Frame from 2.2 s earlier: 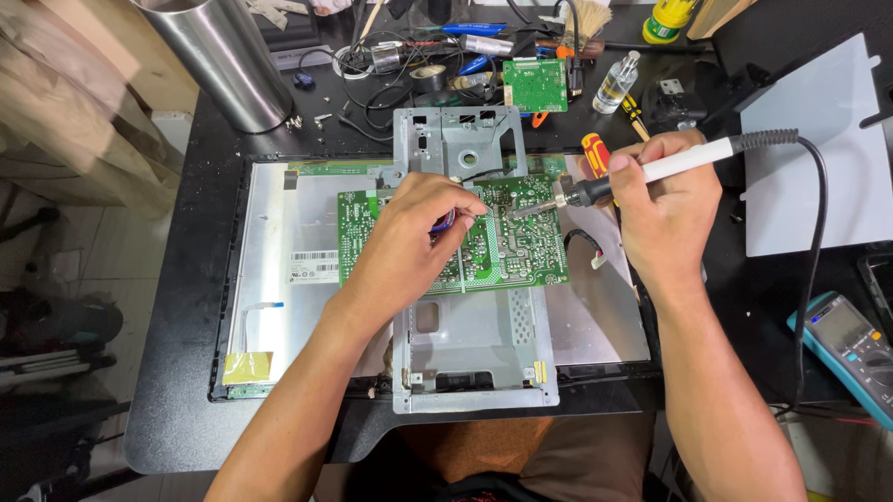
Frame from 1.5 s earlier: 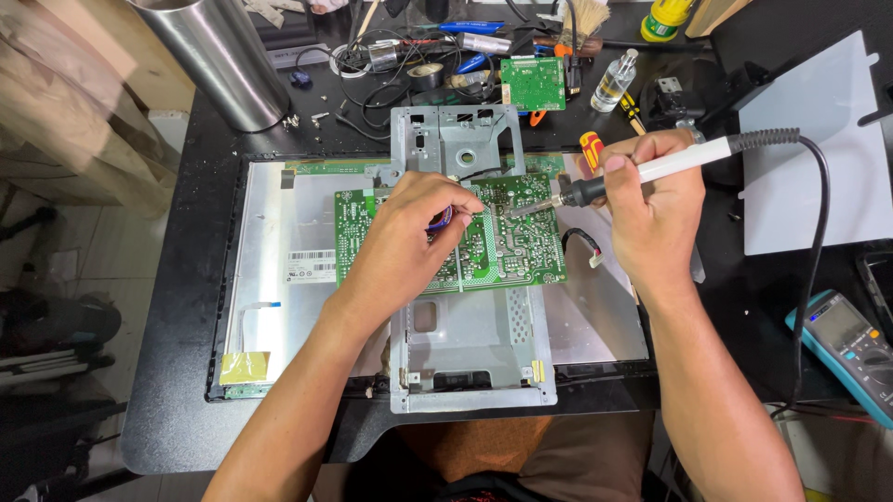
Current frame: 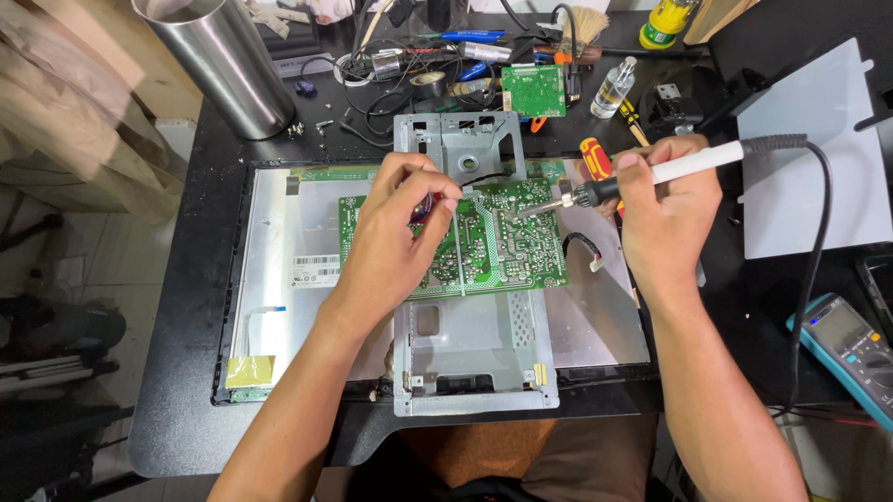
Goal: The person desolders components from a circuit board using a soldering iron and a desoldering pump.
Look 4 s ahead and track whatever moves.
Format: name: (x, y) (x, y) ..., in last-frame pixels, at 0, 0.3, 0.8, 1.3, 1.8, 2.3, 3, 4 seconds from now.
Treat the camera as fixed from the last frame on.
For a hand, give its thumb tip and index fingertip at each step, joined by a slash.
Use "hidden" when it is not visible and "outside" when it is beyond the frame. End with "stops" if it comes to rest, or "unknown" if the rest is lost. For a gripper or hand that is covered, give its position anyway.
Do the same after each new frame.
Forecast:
small blue and red solder wire spool: (423, 208) (427, 222) (441, 230) (441, 230) (443, 232) (444, 233) (446, 235) (425, 211)
left hand: (448, 203)/(451, 194) (452, 219)/(468, 215) (470, 230)/(479, 215) (470, 230)/(477, 215) (471, 232)/(477, 219) (470, 232)/(479, 220) (473, 233)/(479, 222) (452, 202)/(458, 192)
right hand: (628, 154)/(651, 168) (617, 161)/(642, 167) (614, 163)/(639, 168) (610, 166)/(640, 174) (611, 164)/(639, 176) (612, 166)/(639, 176) (612, 163)/(638, 170) (604, 164)/(636, 169)

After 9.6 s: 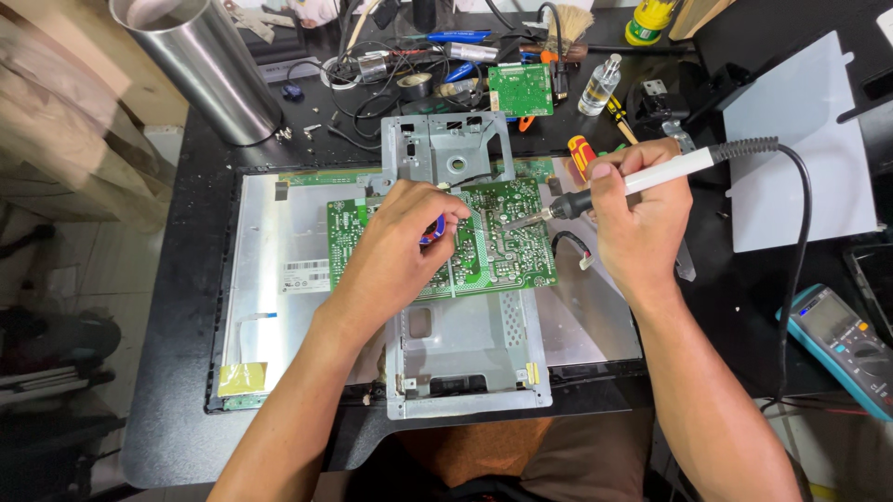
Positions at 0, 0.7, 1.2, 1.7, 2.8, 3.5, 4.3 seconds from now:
small blue and red solder wire spool: (433, 230) (413, 225) (425, 230) (412, 205) (428, 234) stops
left hand: (453, 231)/(462, 214) (435, 215)/(449, 204) (447, 228)/(457, 211) (444, 220)/(449, 210) (450, 232)/(457, 221) stops

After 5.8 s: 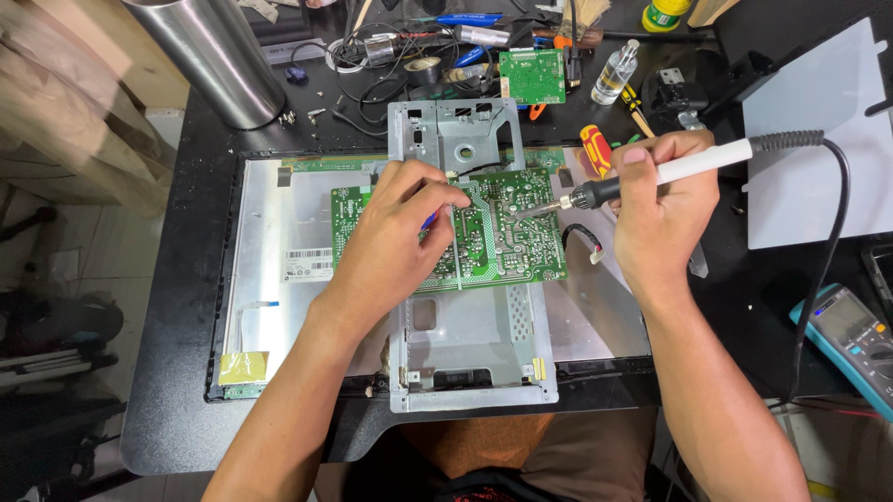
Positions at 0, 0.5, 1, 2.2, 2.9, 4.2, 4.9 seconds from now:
small blue and red solder wire spool: (428, 219) (436, 225) (436, 228) (441, 229) (446, 231) (447, 229) (424, 215)
left hand: (449, 215)/(462, 202) (456, 226)/(467, 211) (458, 229)/(469, 215) (459, 229)/(473, 209) (465, 227)/(474, 211) (462, 228)/(474, 205) (440, 210)/(448, 194)

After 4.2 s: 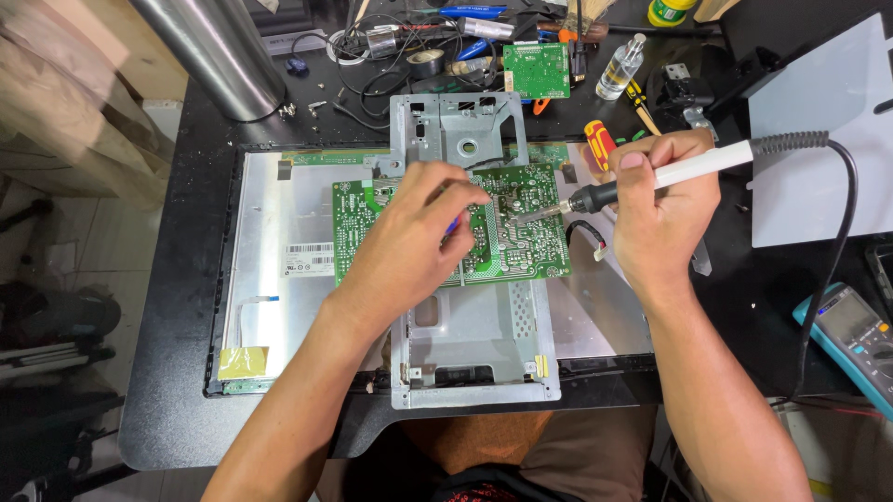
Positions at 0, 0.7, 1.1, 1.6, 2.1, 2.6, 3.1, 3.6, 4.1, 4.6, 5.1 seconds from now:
small blue and red solder wire spool: (451, 224) (428, 210) (425, 212) (422, 215) (419, 217) (434, 227) (436, 234) (427, 226) (417, 216) (406, 206) (379, 200)
left hand: (465, 224)/(478, 201) (443, 206)/(452, 190) (433, 194)/(451, 183) (441, 183)/(446, 173) (466, 210)/(442, 208) (456, 228)/(464, 216) (464, 233)/(475, 224) (469, 236)/(480, 223) (472, 237)/(485, 227) (448, 198)/(431, 189) (415, 166)/(414, 182)

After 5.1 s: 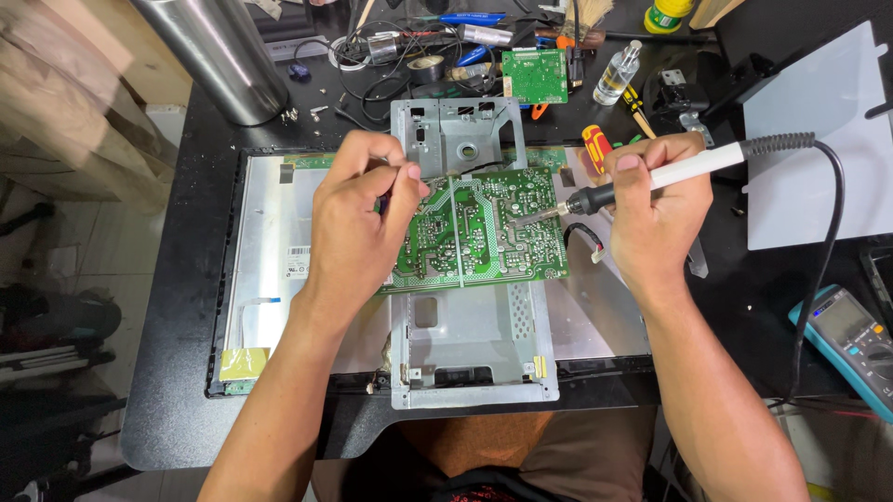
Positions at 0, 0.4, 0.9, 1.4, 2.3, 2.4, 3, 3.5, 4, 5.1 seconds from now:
small blue and red solder wire spool: (381, 201) (378, 191) (390, 201) (419, 208) (442, 216) (444, 216) (448, 215) (454, 216) (451, 212) (423, 200)
left hand: (416, 167)/(415, 183) (417, 171)/(410, 156) (418, 178)/(432, 167) (439, 197)/(457, 178) (469, 210)/(473, 196) (470, 210)/(474, 196) (472, 211)/(476, 198) (474, 209)/(478, 197) (475, 206)/(477, 192) (442, 201)/(450, 183)
right hand: (626, 153)/(648, 172) (628, 154)/(650, 173) (647, 146)/(665, 170) (635, 145)/(654, 166) stops

